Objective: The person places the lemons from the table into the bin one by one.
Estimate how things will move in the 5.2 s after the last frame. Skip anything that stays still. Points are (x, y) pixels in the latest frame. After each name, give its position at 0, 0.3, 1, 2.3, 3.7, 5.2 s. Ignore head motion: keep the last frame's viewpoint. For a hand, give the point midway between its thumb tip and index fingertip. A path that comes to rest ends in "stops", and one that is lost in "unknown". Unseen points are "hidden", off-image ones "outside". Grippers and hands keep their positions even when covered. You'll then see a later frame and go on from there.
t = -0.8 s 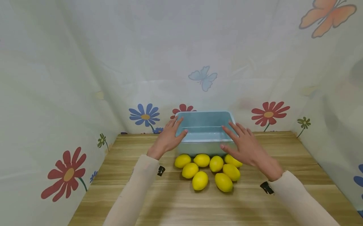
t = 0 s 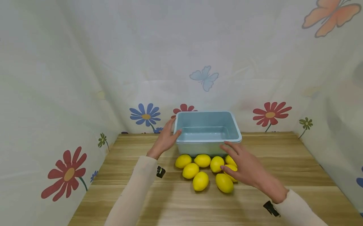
yellow lemon: (225, 183) (225, 183) (225, 183) (221, 188) (221, 149) (215, 114)
right hand: (216, 156) (214, 165) (213, 178) (210, 186) (210, 148) (207, 114)

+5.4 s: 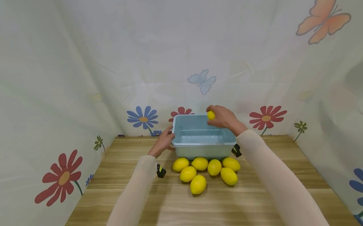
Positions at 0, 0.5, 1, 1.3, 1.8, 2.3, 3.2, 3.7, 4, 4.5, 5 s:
yellow lemon: (213, 116) (209, 116) (211, 120) (210, 144) stops
right hand: (204, 117) (202, 118) (206, 120) (207, 118) (204, 117) (203, 126) (209, 146) (214, 161) (217, 166) (218, 171) (217, 176)

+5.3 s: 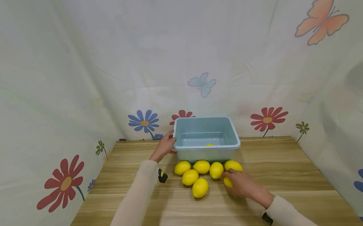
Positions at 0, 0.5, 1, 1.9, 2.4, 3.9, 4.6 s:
yellow lemon: (230, 182) (230, 185) (230, 180) (232, 165) (230, 156) (222, 128) (219, 120)
right hand: (219, 180) (220, 184) (221, 180) (221, 163) (219, 154) (212, 128) (209, 121)

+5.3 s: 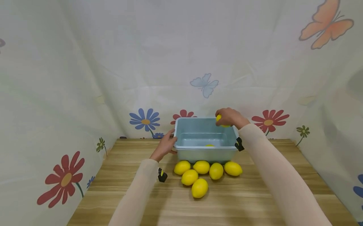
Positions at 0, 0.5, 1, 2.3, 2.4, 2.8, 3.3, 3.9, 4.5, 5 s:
yellow lemon: (222, 121) (222, 124) (219, 141) stops
right hand: (211, 121) (211, 123) (211, 121) (210, 130) (210, 132) (211, 138) (213, 150) (219, 161) (224, 169) (224, 168)

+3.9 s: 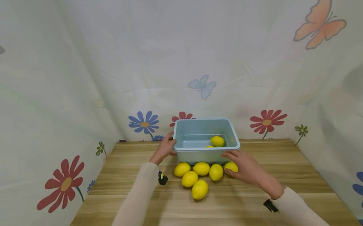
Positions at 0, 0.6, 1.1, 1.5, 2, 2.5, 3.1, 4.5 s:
yellow lemon: (231, 168) (231, 168) (232, 169) (233, 175) (233, 178) (233, 176) (229, 170) (219, 130)
right hand: (219, 161) (223, 169) (224, 169) (224, 174) (225, 178) (223, 175) (218, 170) (208, 131)

